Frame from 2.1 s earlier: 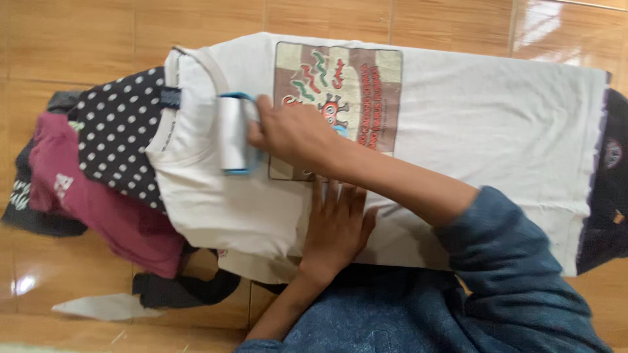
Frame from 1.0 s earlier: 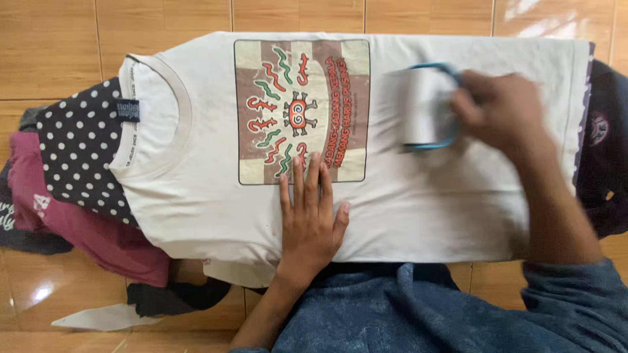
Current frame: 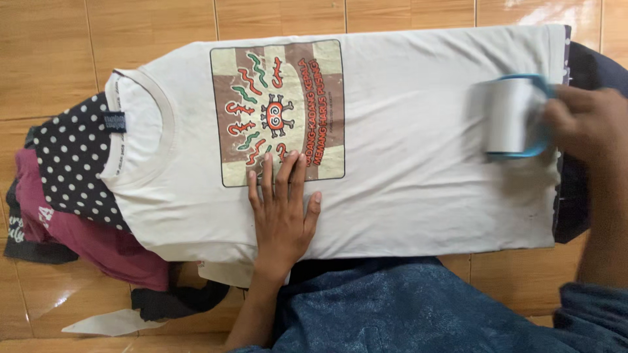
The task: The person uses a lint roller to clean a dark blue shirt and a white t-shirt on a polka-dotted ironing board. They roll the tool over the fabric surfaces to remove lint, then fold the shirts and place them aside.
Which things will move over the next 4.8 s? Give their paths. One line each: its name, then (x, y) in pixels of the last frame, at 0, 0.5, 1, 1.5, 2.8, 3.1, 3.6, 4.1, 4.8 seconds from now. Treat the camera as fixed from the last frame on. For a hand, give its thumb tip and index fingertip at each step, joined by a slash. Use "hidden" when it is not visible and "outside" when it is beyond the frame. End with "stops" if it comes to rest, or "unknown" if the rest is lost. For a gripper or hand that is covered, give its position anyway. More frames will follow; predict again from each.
blue lint roller: (528, 117) (561, 129) (467, 173) (469, 212) (472, 196) (460, 202) (466, 227) (462, 185) (476, 156)
left hand: (318, 194)/(301, 157) (289, 185)/(269, 147) (257, 175)/(227, 141) (261, 207)/(230, 172) (247, 187)/(208, 152) (247, 189)/(210, 157) (245, 206)/(208, 174) (234, 197)/(192, 169) (239, 198)/(195, 169)
right hand: (549, 107)/(550, 108) (531, 157)/(542, 126) (460, 178)/(470, 129) (466, 219)/(466, 164) (470, 197)/(476, 144) (458, 206)/(467, 156) (462, 229)/(464, 174) (465, 194)/(479, 136) (481, 164)/(488, 140)

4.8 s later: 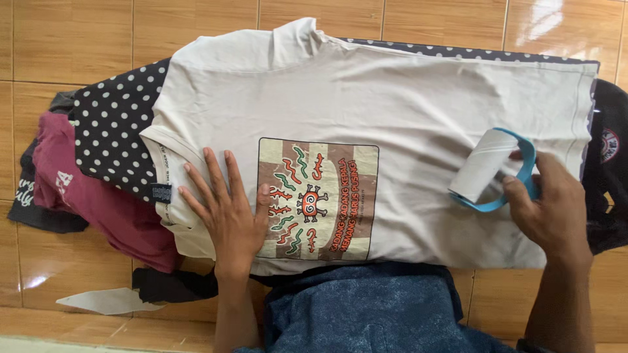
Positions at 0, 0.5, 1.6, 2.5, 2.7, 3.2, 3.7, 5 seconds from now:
blue lint roller: (504, 173) (342, 172) (268, 106) (326, 153) (396, 147) (547, 163) (490, 172) (507, 134)
left hand: (267, 187)/(226, 153) (194, 178)/(162, 154) (207, 174)/(151, 164) (257, 163)/(216, 131) (259, 162)/(215, 132) (257, 162)/(213, 132) (283, 173)/(246, 139) (371, 154)/(347, 90)
right hand: (510, 180)/(518, 159) (349, 161)/(364, 154) (274, 91)/(290, 86) (328, 141)/(343, 129) (406, 135)/(415, 126) (575, 150)/(583, 160) (514, 161)/(511, 155) (516, 157)/(538, 114)

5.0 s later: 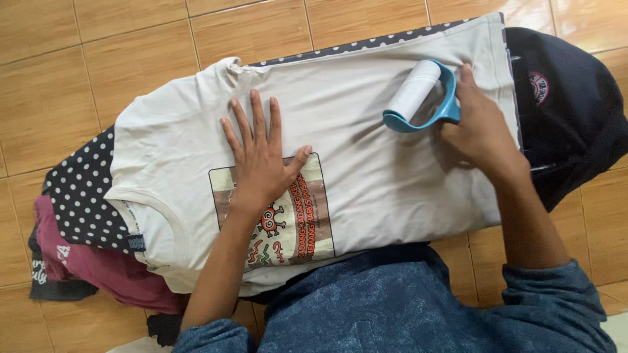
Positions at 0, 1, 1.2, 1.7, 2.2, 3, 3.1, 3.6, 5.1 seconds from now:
blue lint roller: (432, 100) (316, 96) (320, 92) (521, 51) (399, 78) (461, 78) (391, 115) (524, 100) (291, 131)
left hand: (311, 149)/(270, 98) (324, 167)/(259, 99) (324, 168)/(259, 100) (325, 169)/(262, 101) (335, 193)/(292, 113) (329, 189)/(296, 119) (329, 186)/(297, 117) (330, 184)/(298, 116) (350, 235)/(367, 186)
right hand: (446, 119)/(452, 75) (339, 91)/(337, 74) (347, 85)/(340, 64) (538, 69)/(552, 47) (415, 77)/(422, 61) (459, 89)/(473, 77) (400, 116)/(411, 104) (503, 115)/(514, 105) (300, 151)/(319, 122)

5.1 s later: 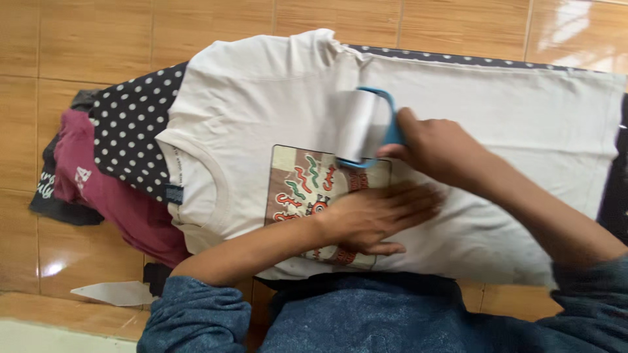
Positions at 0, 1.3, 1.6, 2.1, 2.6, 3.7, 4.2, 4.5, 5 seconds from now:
blue lint roller: (375, 129) (178, 126) (166, 121) (306, 96) (255, 60) (422, 117) (437, 162) (519, 144) (550, 188)
white printed t-shirt: (387, 165) (371, 144) (373, 145) (378, 160) (373, 158) (379, 159) (378, 170) (374, 172) (377, 188)
left hand: (408, 254)/(438, 208) (403, 236)/(419, 219) (398, 232)/(415, 212) (281, 177)/(268, 140) (279, 175)/(268, 139) (260, 152)/(230, 113) (260, 184)/(228, 150) (253, 173)/(224, 136) (259, 196)/(226, 161)
right hand: (380, 153)/(406, 128) (172, 149)/(210, 125) (165, 145)/(200, 119) (303, 119)/(333, 100) (246, 76)/(281, 58) (430, 143)/(444, 119) (449, 187)/(459, 171) (519, 169)/(536, 157) (542, 206)/(564, 216)

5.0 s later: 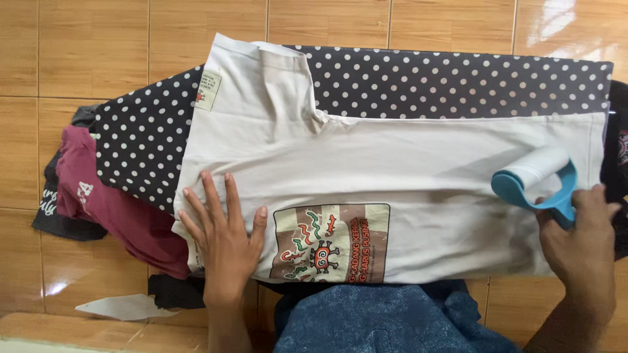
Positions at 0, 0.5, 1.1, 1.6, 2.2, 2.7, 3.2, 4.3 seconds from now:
blue lint roller: (545, 186) (513, 185) (314, 72) (289, 45) (289, 146) (212, 74) (191, 131) (245, 64)
white printed t-shirt: (379, 194) (380, 200) (377, 201) (372, 198) (369, 205) (362, 202) (367, 195) (356, 205)
left hand: (262, 208)/(226, 174) (262, 201)/(223, 169) (238, 144)/(220, 103) (240, 128)/(198, 92) (334, 229)/(329, 198) (281, 201)/(275, 171) (256, 206)/(240, 187) (299, 189)/(229, 170)
right hand: (539, 204)/(560, 212) (516, 207)/(567, 173) (312, 110)/(322, 107) (300, 76)/(313, 74) (304, 172)/(325, 158) (221, 92)/(248, 89) (207, 152)/(228, 135) (249, 78)/(283, 78)

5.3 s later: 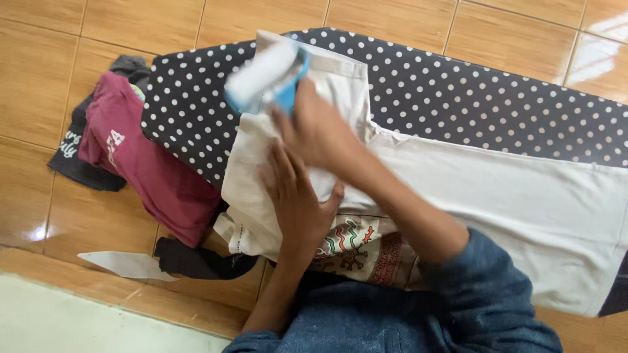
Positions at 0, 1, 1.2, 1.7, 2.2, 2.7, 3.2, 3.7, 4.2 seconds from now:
blue lint roller: (274, 84) (180, 133) (179, 125) (230, 126) stops
white printed t-shirt: (406, 208) (387, 209) (387, 211) (405, 211) (427, 229) (434, 215) (431, 215) (447, 197) (431, 206)
left hand: (345, 184)/(287, 149) (331, 181)/(312, 149) (329, 181)/(317, 150) (296, 157)/(266, 121) (315, 163)/(305, 137) (323, 160)/(310, 139) (326, 136)/(307, 106) (321, 117)/(307, 91) (336, 120)/(322, 73)
right hand: (267, 104)/(293, 89) (207, 140)/(185, 111) (205, 130)/(176, 92) (489, 189)/(502, 152) (545, 226)/(570, 219) (552, 209)/(585, 209) (594, 203)/(614, 200) outside (600, 245)/(617, 230)

